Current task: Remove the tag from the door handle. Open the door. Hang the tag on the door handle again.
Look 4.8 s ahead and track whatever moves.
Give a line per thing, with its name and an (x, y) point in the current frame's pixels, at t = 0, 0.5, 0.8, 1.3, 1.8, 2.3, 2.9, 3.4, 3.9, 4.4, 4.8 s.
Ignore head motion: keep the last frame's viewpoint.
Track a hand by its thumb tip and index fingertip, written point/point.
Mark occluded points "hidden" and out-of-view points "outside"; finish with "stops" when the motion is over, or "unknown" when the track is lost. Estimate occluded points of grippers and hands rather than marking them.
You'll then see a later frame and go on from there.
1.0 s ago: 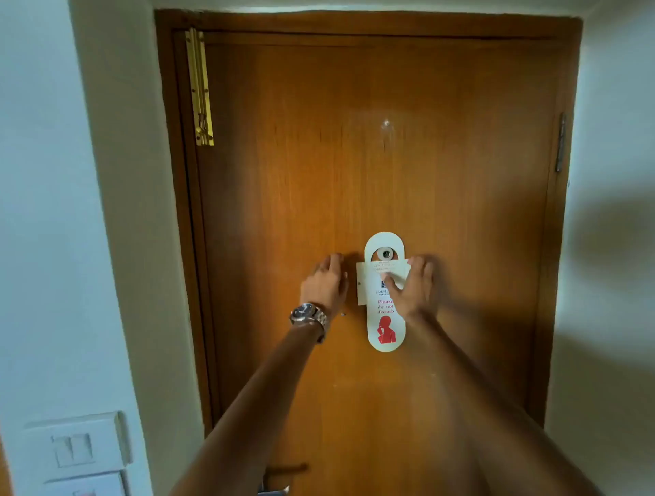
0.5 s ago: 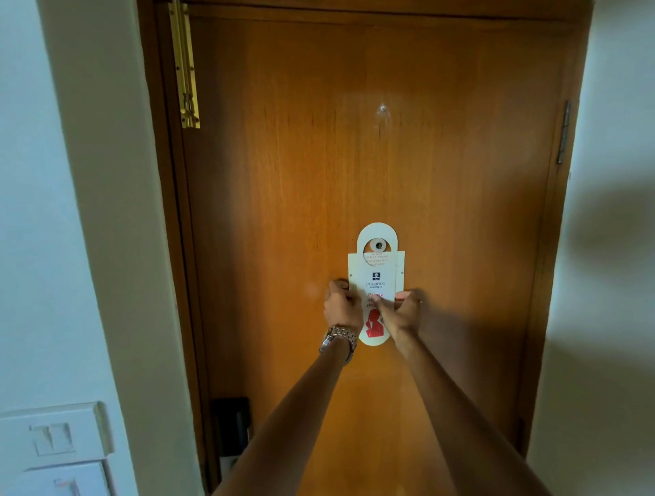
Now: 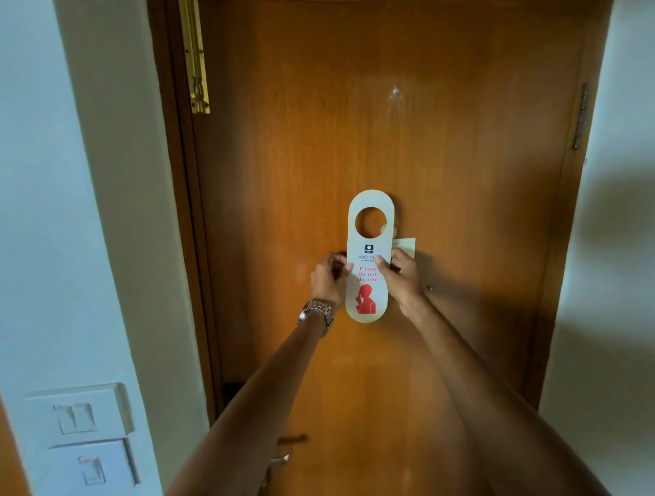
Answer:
white do-not-disturb tag: (368, 258) (319, 375) (310, 439) (313, 468) outside outside hidden hidden hidden outside hidden
brown wooden door: (381, 353) (381, 353) (381, 353) (335, 338) (334, 380) outside outside outside outside stops
left hand: (349, 264)/(346, 265) (301, 383)/(297, 381) (291, 452)/(285, 450) (285, 469)/(277, 463) outside outside outside unknown
right hand: (375, 259)/(378, 259) (325, 377)/(331, 372) (316, 439)/(321, 430) (320, 468)/(325, 458) outside outside unknown

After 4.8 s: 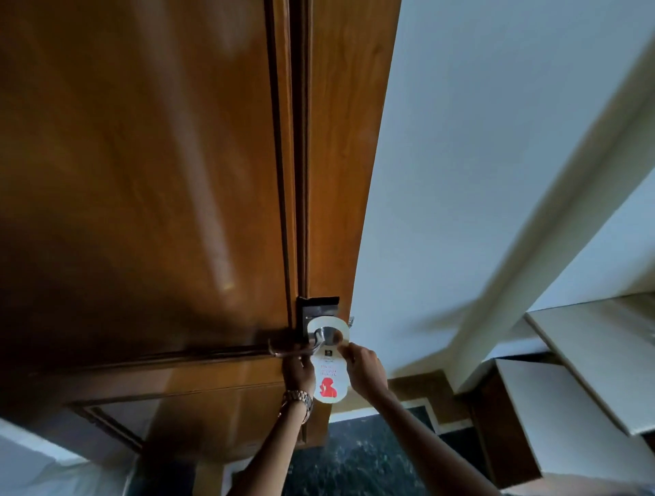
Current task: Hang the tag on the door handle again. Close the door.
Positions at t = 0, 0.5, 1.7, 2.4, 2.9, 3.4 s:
brown wooden door: (184, 245) (184, 245) (130, 385) outside outside outside
left hand: (305, 358)/(309, 351) (274, 374)/(267, 377) unknown
right hand: (344, 348)/(343, 354) (350, 337)/(356, 332) outside outside unknown

